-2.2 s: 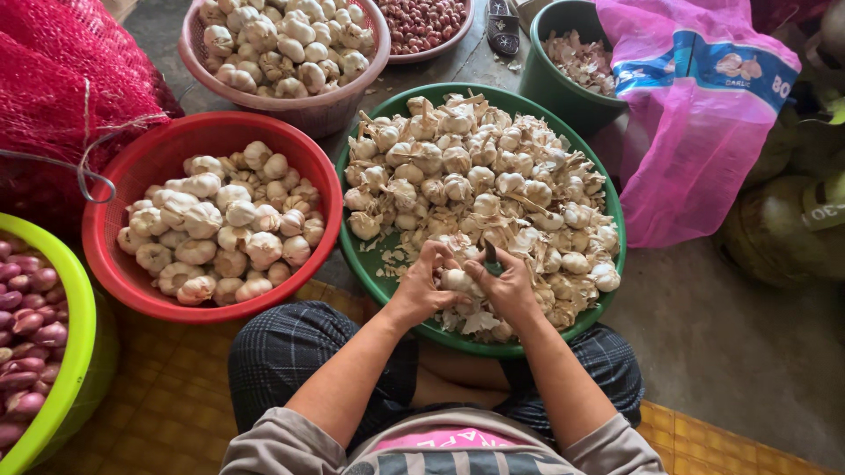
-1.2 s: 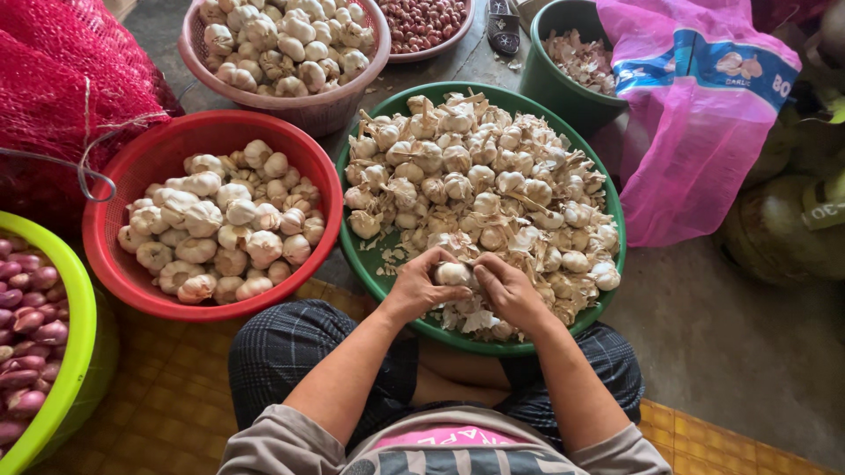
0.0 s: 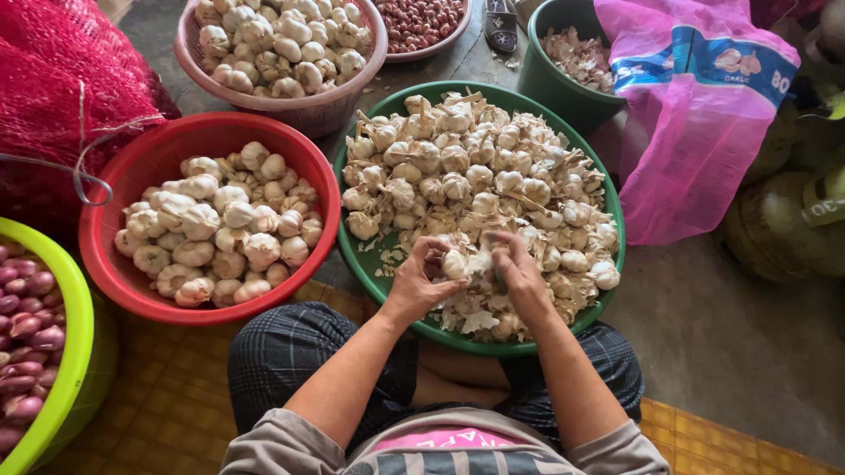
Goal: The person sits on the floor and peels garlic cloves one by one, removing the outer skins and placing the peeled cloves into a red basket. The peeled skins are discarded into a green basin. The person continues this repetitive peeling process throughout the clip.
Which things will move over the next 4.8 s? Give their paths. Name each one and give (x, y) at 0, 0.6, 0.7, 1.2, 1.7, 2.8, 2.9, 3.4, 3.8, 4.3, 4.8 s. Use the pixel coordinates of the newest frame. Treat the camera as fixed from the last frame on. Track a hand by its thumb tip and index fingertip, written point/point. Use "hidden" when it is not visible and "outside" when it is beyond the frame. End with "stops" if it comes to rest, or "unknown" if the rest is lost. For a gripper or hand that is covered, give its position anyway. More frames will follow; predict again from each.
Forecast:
small green-handled knife: (496, 274) (492, 274) (494, 270) hidden hidden (445, 240) (427, 236) (382, 223) (390, 235) (394, 261) (380, 304)
white garlic bulb: (454, 264) (455, 263) (454, 265) (451, 262) (450, 264) (238, 170) stops
handful of garlic skins: hidden hidden hidden hidden hidden hidden hidden (451, 288) (465, 256) (533, 208) (625, 42)
left hand: (468, 283)/(451, 249) (457, 267)/(453, 252) (457, 271)/(454, 257) (432, 249)/(452, 247) (436, 254)/(452, 259) (461, 249)/(457, 227) (439, 234)/(441, 229) (400, 226)/(398, 220) (408, 238)/(405, 232) (415, 266)/(413, 258) (400, 296)/(406, 289)
right hand: (491, 254)/(485, 239) (470, 277)/(478, 262) (469, 268)/(477, 266) (473, 287)/(469, 260) (484, 273)/(476, 253) (494, 240)/(502, 199) (474, 246)/(489, 200) (447, 311)/(435, 296) (478, 260)/(480, 248) (547, 192)/(549, 175) (615, 29)/(649, 22)

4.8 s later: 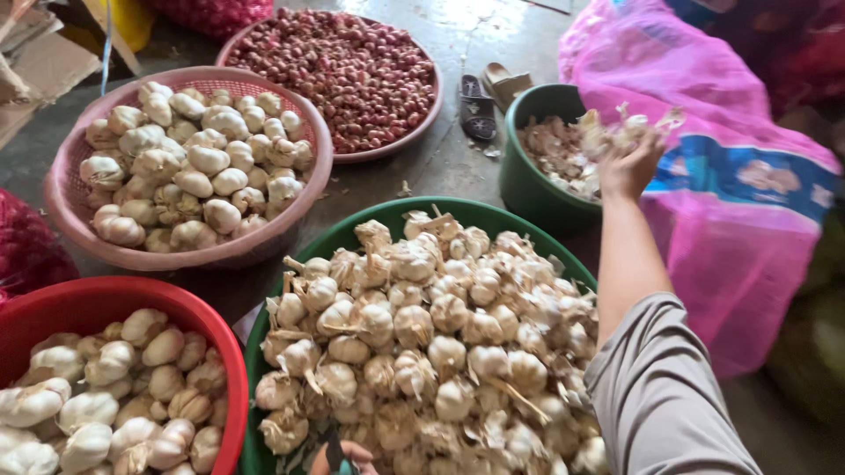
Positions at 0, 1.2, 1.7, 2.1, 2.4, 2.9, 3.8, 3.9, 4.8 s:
small green-handled knife: (339, 458) (382, 436) (366, 417) (381, 428) (385, 414) (470, 410) (463, 431) (466, 429) (460, 441)
handful of garlic skins: hidden outside (449, 448) (513, 329) (598, 165) hidden hidden hidden hidden
white garlic bulb: hidden hidden hidden hidden hidden (423, 436) (430, 415) (431, 414) (423, 421)
left hand: (365, 446)/(375, 429) (395, 434)/(393, 415) (381, 415)/(377, 384) (393, 434)/(384, 410) (386, 419)/(386, 414) (422, 436)/(418, 419) (424, 410)/(438, 388) (440, 420)/(448, 399) (433, 432)/(428, 402)
right hand: (608, 120)/(648, 115) outside (451, 438)/(445, 429) (528, 348)/(522, 337) (556, 180)/(585, 142) (444, 426)/(449, 385) (442, 424)/(449, 411) (444, 417)/(450, 409) (449, 444)/(443, 402)

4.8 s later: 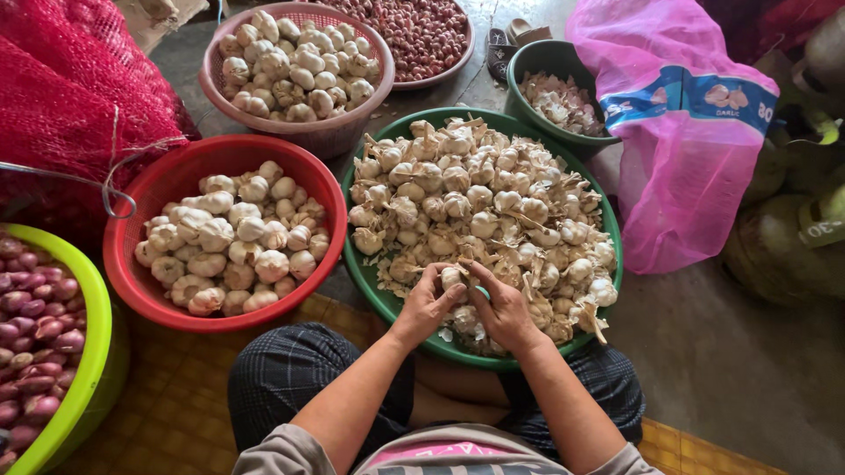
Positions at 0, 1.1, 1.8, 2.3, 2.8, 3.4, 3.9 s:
small green-handled knife: (481, 289) hidden (496, 273) (485, 290) (487, 278) (491, 289) hidden
white garlic bulb: (453, 278) (454, 288) (481, 311) (446, 285) (456, 292) (447, 280) (453, 283)
left hand: (460, 286)/(456, 270) (460, 290)/(455, 283) (495, 336)/(493, 302) (439, 272)/(448, 274) (451, 284)/(450, 282) (444, 277)/(444, 269) (455, 292)/(445, 272)
right hand: (472, 292)/(469, 262) (465, 283)/(463, 279) (500, 247)/(494, 251) (463, 293)/(465, 261) (466, 273)/(467, 271) (484, 271)/(484, 250) (474, 277)/(466, 267)

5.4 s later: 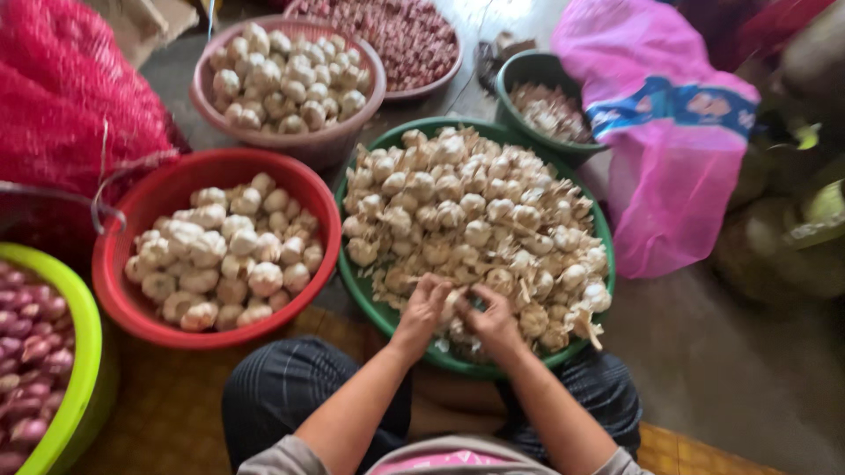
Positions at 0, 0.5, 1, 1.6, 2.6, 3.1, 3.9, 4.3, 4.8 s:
small green-handled knife: (473, 300) (488, 292) (493, 291) (502, 279) (483, 277) (482, 278) (479, 280) (465, 295) (487, 276)
white garlic bulb: (453, 302) (454, 304) (454, 305) (292, 202) stops
left hand: (444, 284)/(446, 285) (471, 319)/(450, 289) (472, 323)/(448, 286) (386, 248)/(342, 225) (442, 280)/(443, 280) (436, 280)/(447, 297) (449, 293)/(447, 260) (440, 282)/(443, 291) (459, 303)/(445, 282)
right hand: (455, 303)/(454, 300) (474, 290)/(472, 292) (475, 286)/(476, 280) (488, 281)/(486, 291) (471, 280)/(468, 274) (457, 293)/(453, 278) (464, 282)/(463, 267) (440, 299)/(443, 291) (466, 278)/(466, 278)

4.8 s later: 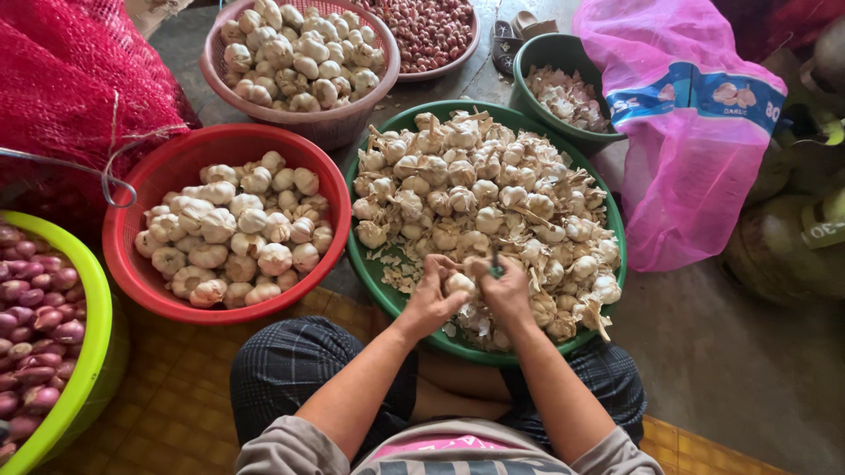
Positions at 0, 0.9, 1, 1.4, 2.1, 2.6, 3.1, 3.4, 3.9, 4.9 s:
small green-handled knife: (495, 264) (485, 272) (494, 269) (489, 269) (498, 267) (500, 266) (502, 265) (494, 273) (493, 265) (481, 276)
white garlic bulb: (458, 285) (454, 287) (454, 286) (461, 290) (466, 283) (460, 281) (286, 201) stops
white garlic bulb: (371, 234) (371, 234) (371, 234) (371, 234) (371, 234) (371, 234) (379, 236) (384, 237) (461, 277) (465, 294)
left hand: (466, 290)/(452, 268) (453, 272)/(455, 276) (464, 283)/(457, 268) (476, 302)/(453, 263) (468, 294)/(464, 268) (468, 289)/(459, 266) (377, 229)/(368, 215) (380, 228)/(378, 224) (464, 291)/(457, 268) (470, 287)/(462, 274)
right hand: (474, 265)/(474, 265) (466, 276)/(466, 276) (473, 271)/(473, 267) (467, 274)/(469, 274) (479, 267)/(479, 271) (479, 270)/(480, 271) (484, 270)/(482, 265) (475, 279)/(475, 276) (468, 271)/(469, 268) (480, 245)/(471, 251)

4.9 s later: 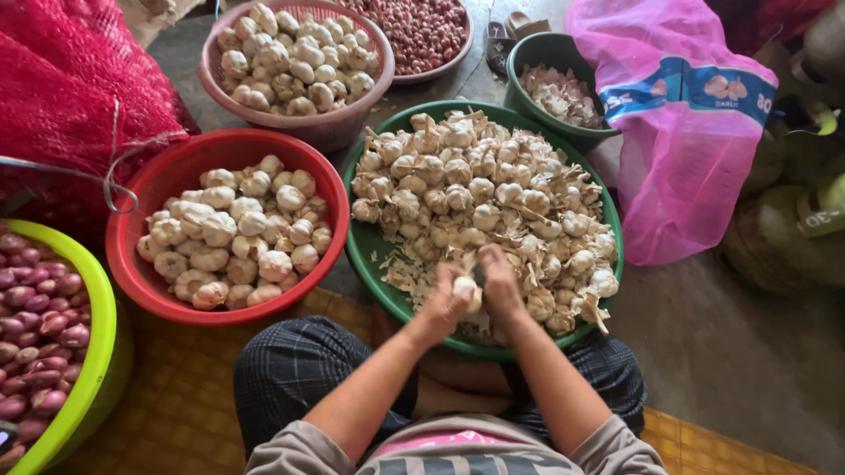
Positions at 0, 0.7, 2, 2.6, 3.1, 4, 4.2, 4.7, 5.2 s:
small green-handled knife: (481, 273) (464, 280) (508, 259) (489, 265) (495, 261) (521, 260) (527, 264) (486, 295) (497, 269)
white garlic bulb: (465, 292) (444, 280) (448, 270) (458, 284) (459, 284) (274, 234) stops
left hand: (470, 285)/(462, 272) (437, 259)/(442, 268) (442, 259)/(450, 255) (461, 289)/(453, 262) (469, 297)/(450, 257) (476, 315)/(480, 292) (431, 286)/(440, 280) (436, 279)/(432, 263) (460, 274)/(468, 267)
right hand: (479, 243)/(469, 250) (441, 278)/(444, 273) (487, 257)/(487, 255) (467, 266)/(470, 271) (471, 267)/(473, 266) (503, 264)/(503, 265) (507, 271)/(509, 270) (487, 304)/(492, 295) (473, 275)/(472, 275)

